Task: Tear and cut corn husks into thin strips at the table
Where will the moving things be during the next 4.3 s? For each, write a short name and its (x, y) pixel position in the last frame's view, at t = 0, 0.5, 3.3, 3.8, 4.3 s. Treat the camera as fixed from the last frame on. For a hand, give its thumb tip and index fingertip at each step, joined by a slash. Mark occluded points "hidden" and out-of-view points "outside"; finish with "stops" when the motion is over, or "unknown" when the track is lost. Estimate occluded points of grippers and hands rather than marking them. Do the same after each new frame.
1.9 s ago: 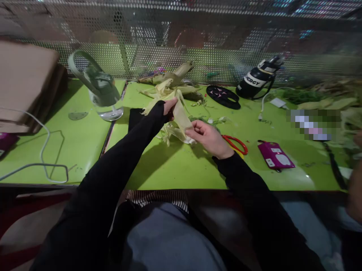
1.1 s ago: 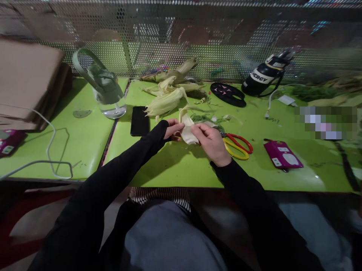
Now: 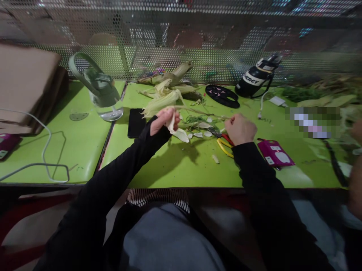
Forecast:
pale corn husk leaf: (172, 119) (143, 97) hidden hidden (204, 108)
red and yellow handled scissors: (223, 140) (223, 140) (259, 154) (239, 148) (223, 143)
left hand: (172, 107)/(173, 111) (145, 94)/(153, 95) unknown
right hand: (224, 115)/(227, 122) (222, 114)/(230, 109) (267, 157)/(232, 159) unknown

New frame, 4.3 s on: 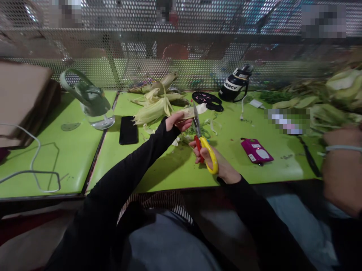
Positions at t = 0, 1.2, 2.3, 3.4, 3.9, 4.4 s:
pale corn husk leaf: (187, 113) (187, 115) (185, 116) (183, 118) (176, 122) hidden
left hand: (182, 113)/(186, 114) (186, 117)/(185, 117) (188, 119)/(187, 118) (190, 120)/(184, 119) (181, 124)/(175, 119) unknown
right hand: (200, 147)/(188, 146) (191, 155)/(191, 149) unknown

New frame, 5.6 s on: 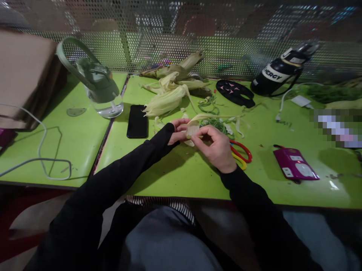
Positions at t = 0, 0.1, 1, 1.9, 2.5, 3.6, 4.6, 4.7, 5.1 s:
pale corn husk leaf: (194, 124) (194, 124) (202, 122) (205, 122) (203, 122) (206, 124) (203, 123) (203, 125) (200, 127)
left hand: (194, 136)/(190, 123) (196, 137)/(191, 125) (201, 132)/(190, 129) (199, 133)/(194, 128) (196, 132)/(192, 127) (199, 136)/(193, 131) (196, 134)/(190, 135) (198, 136)/(190, 135) (193, 132)/(190, 135)
right hand: (191, 136)/(197, 139) (191, 136)/(197, 138) (192, 135)/(199, 130) (194, 135)/(195, 137) (195, 135)/(197, 133) stops

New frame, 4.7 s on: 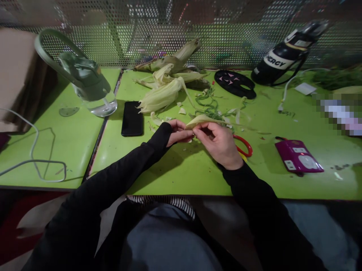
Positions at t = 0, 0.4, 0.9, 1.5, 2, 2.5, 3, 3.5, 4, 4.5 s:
pale corn husk leaf: (200, 119) (197, 121) (204, 124) (195, 129) (191, 118) (201, 119) (205, 123) (191, 119) (198, 121) (189, 120)
left hand: (195, 131)/(186, 130) (190, 127)/(186, 130) (195, 132)/(189, 131) (191, 129)/(187, 129) (189, 125)/(185, 129) (188, 125)/(183, 130) (195, 131)/(190, 132) (190, 128)/(186, 131) (195, 134)/(189, 134) (193, 129)/(188, 131)
right hand: (193, 130)/(191, 129) (192, 130)/(193, 127) (194, 129)/(191, 127) (191, 130)/(194, 124) (191, 132)/(191, 133) (186, 133)/(187, 134) (192, 131)/(194, 126) (187, 132)/(194, 132) (188, 132)/(195, 133) (194, 129)/(195, 128)

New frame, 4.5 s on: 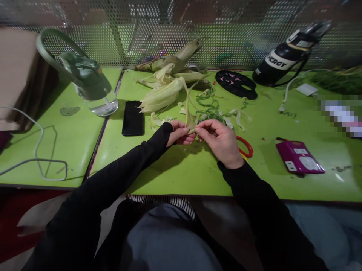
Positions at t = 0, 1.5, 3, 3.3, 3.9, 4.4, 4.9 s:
pale corn husk leaf: (189, 120) (197, 120) (199, 122) (200, 129) (189, 124) (185, 119) (199, 124)
red and yellow handled scissors: (242, 148) (242, 148) (242, 148) (242, 148) (225, 143) (240, 146) (237, 152)
left hand: (193, 129)/(189, 131) (191, 131)/(188, 134) (192, 128)/(189, 128) (195, 133)/(188, 131) (184, 126)/(178, 124) (182, 121)/(178, 120) (189, 130)/(186, 125)
right hand: (194, 129)/(196, 128) (192, 130)/(194, 131) (191, 128)/(193, 130) (190, 131)/(193, 128) (227, 150)/(231, 146) (231, 152)/(247, 149) (192, 128)/(191, 129)

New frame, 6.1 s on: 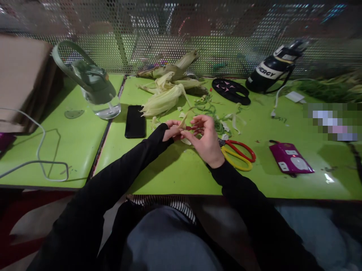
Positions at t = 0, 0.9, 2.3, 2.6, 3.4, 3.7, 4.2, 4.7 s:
pale corn husk leaf: (183, 123) (178, 127) (181, 126) (196, 131) (193, 125) (197, 130) (191, 125) (187, 124)
left hand: (185, 128)/(182, 126) (187, 131)/(181, 131) (183, 131)/(176, 130) (187, 136)/(181, 126) (187, 130)/(184, 131) (192, 132)/(187, 131) (188, 130)/(185, 131) (186, 128)/(186, 132)
right hand: (181, 132)/(191, 122) (185, 134)/(188, 133) (180, 142)/(182, 143) (184, 138)/(183, 135) (188, 132)/(189, 134) (189, 131)/(195, 129) (188, 132)/(192, 132) (186, 132)/(190, 129)

